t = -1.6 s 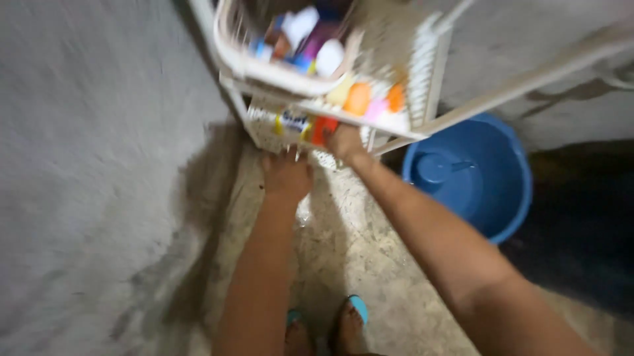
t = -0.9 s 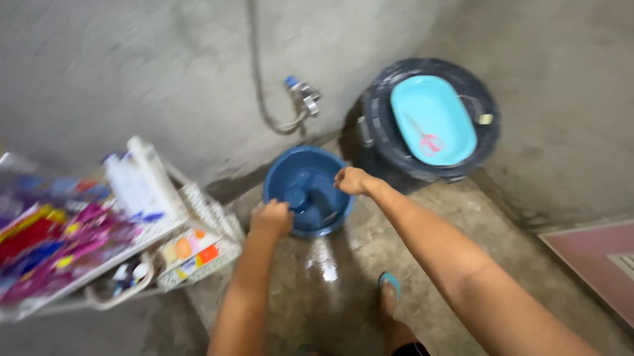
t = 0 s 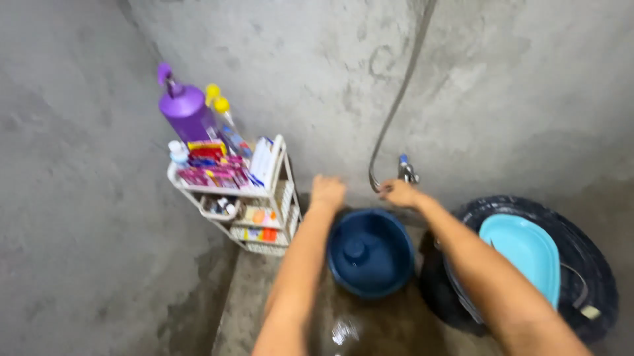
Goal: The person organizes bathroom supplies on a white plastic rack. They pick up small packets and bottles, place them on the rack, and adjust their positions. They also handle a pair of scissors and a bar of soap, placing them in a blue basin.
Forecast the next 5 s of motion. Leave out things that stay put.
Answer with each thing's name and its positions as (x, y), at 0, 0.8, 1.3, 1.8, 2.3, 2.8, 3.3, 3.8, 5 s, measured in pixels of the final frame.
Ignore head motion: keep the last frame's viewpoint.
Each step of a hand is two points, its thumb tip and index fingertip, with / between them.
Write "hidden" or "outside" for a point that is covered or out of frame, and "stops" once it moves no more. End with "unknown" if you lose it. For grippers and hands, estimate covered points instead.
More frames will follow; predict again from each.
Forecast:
small pale yellow soap bar: (590, 311) (590, 311) hidden hidden hidden hidden (541, 200) (408, 202) hidden
thin wire hoop: (574, 285) (574, 285) (533, 214) (595, 169) (605, 145) (605, 145) (605, 145) (605, 145) hidden
left hand: (340, 191)/(341, 194) (490, 234)/(503, 230) (510, 248)/(509, 237) (502, 251)/(501, 243) (502, 237)/(501, 229) (517, 256)/(518, 249) (518, 228)/(521, 220) (384, 229)/(382, 216) (295, 227)/(295, 218)
right hand: (378, 193)/(380, 189) (514, 235)/(513, 230) (509, 241)/(506, 241) (533, 210)/(528, 209) (525, 241)/(536, 235) (545, 249)/(545, 243) (536, 208)/(534, 206) (404, 205)/(402, 202) (296, 172)/(299, 171)

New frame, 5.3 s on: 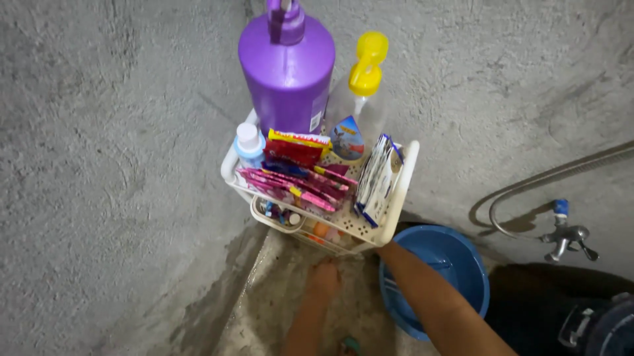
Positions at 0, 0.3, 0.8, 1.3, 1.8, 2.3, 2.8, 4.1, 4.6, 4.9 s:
small light blue bottle with white cap: (250, 144) (250, 144) (250, 144) (250, 144) (261, 153) (261, 148) (241, 174) stops
bunch of pink sachets: (295, 187) (295, 187) (308, 185) (302, 195) (303, 195) (303, 195) (321, 195) (326, 191) (326, 188) (328, 194)
red and yellow sachets: (296, 148) (296, 148) (296, 148) (294, 153) (297, 159) (293, 158) (291, 177) (294, 176) (305, 169) (298, 174)
left hand: (340, 273)/(338, 262) (328, 258)/(328, 253) (296, 192)/(300, 165) (283, 195)/(290, 160) (269, 157)/(261, 129) (273, 150)/(259, 131) (289, 186)/(289, 176) (307, 193)/(306, 170) (310, 171)/(316, 161) (321, 199)/(326, 192)
right hand: (365, 202)/(370, 200) (373, 194)/(380, 193) (344, 156)/(344, 141) (325, 151)/(326, 135) (321, 150)/(319, 149) (313, 147)/(314, 144) (360, 155)/(351, 154) (344, 180)/(372, 132) (351, 186)/(378, 160) (369, 189)/(367, 186)

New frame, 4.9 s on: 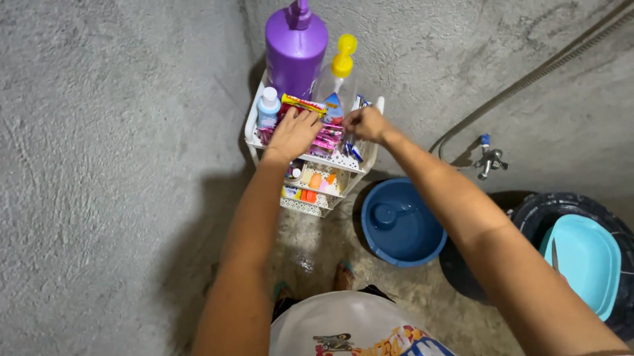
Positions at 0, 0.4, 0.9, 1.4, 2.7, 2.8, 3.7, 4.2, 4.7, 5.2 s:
bunch of pink sachets: (315, 138) (305, 138) (304, 142) (305, 141) (305, 138) (303, 139) (303, 133) (301, 140) (296, 138) (296, 135)
bunch of white and blue sachets: (355, 138) (355, 138) (355, 138) (355, 138) (355, 138) (355, 138) (356, 123) (360, 127) (358, 123) (358, 117)
left hand: (315, 132)/(318, 127) (322, 126)/(321, 127) (317, 130)/(316, 132) (322, 154)/(320, 138) (313, 137)/(315, 129) (311, 135)/(315, 129) (316, 149)/(318, 129) (345, 152)/(347, 147) (337, 172)/(343, 149) (308, 142)/(296, 140)
right hand: (346, 127)/(344, 126) (338, 131)/(339, 133) (333, 140)/(333, 139) (337, 147)/(337, 139) (331, 138)/(335, 137) (332, 136)/(337, 137) (366, 109)/(367, 107) (366, 120)/(360, 118) (351, 127)/(349, 121) (321, 145)/(326, 120)

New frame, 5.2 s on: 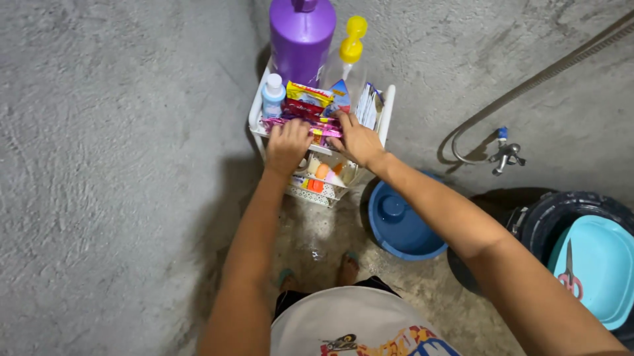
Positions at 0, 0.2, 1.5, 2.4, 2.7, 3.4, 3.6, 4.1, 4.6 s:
clear bottle with yellow pump: (342, 84) (342, 84) (342, 84) (342, 84) (342, 84) (363, 80) (366, 77) (352, 77) (342, 77)
bunch of pink sachets: (305, 129) (307, 129) (322, 132) (323, 134) (323, 132) (316, 132) stops
left hand: (317, 137)/(305, 134) (306, 143)/(284, 136) (310, 126)/(286, 114) (306, 131)/(283, 121) (306, 129)/(285, 120) (311, 108)/(285, 91) (303, 68)/(267, 36) (325, 9)/outside (316, 5)/outside
right hand: (330, 140)/(336, 114) (333, 131)/(340, 118) (327, 38)/outside (298, 65)/outside (321, 66)/outside (370, 60)/(394, 57) (373, 66)/(395, 45) (352, 88)/(362, 46) (345, 87)/(352, 44)

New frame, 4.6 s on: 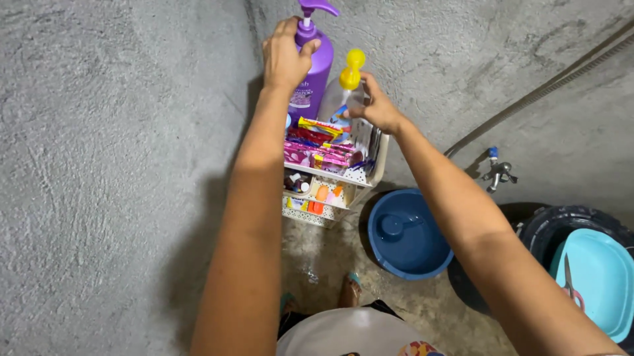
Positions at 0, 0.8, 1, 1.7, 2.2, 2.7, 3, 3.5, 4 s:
left hand: (315, 41)/(304, 25) (325, 51)/(293, 28) (308, 69)/(280, 45) (294, 138)/(276, 115) (320, 163)/(326, 153) (333, 166)/(341, 156) (331, 169)/(338, 159) (329, 166)/(334, 156) (329, 163)/(335, 154)
right hand: (345, 115)/(350, 76) (345, 130)/(360, 100) (351, 135)/(368, 98) (327, 133)/(323, 126) (344, 152)/(341, 148) (361, 147)/(356, 138) (352, 149)/(349, 147) (354, 147)/(348, 140) (351, 149)/(349, 156)

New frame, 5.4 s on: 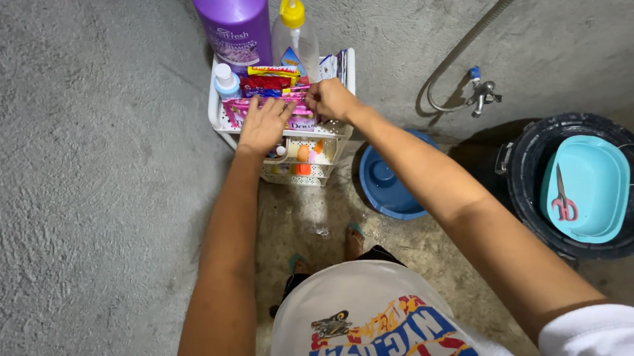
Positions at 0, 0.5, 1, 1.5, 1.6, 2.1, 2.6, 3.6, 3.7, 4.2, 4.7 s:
bunch of pink sachets: (272, 109) (270, 111) (266, 109) (263, 110) (263, 111) (263, 112) (262, 115) (263, 121) (267, 121) (277, 113) (276, 117)
red and yellow sachets: (269, 77) (269, 77) (269, 77) (269, 77) (269, 77) (269, 77) (269, 77) (265, 81) (255, 81) (270, 83) (270, 83)
left hand: (285, 118)/(293, 107) (278, 113)/(282, 107) (238, 116)/(241, 110) (242, 105)/(241, 106) (240, 106)/(241, 107) (242, 112)/(242, 104) (241, 116)/(241, 108) (242, 124)/(243, 111) (252, 121)/(253, 110) (296, 111)/(301, 100) (275, 114)/(276, 101)
right hand: (305, 104)/(307, 104) (300, 117)/(301, 108) (265, 112)/(268, 108) (271, 117)/(268, 103) (271, 119)/(268, 104) (273, 110)/(272, 101) (272, 102)/(274, 104) (248, 97)/(254, 99) (255, 93)/(260, 95) (324, 88)/(321, 86) (295, 130)/(289, 97)

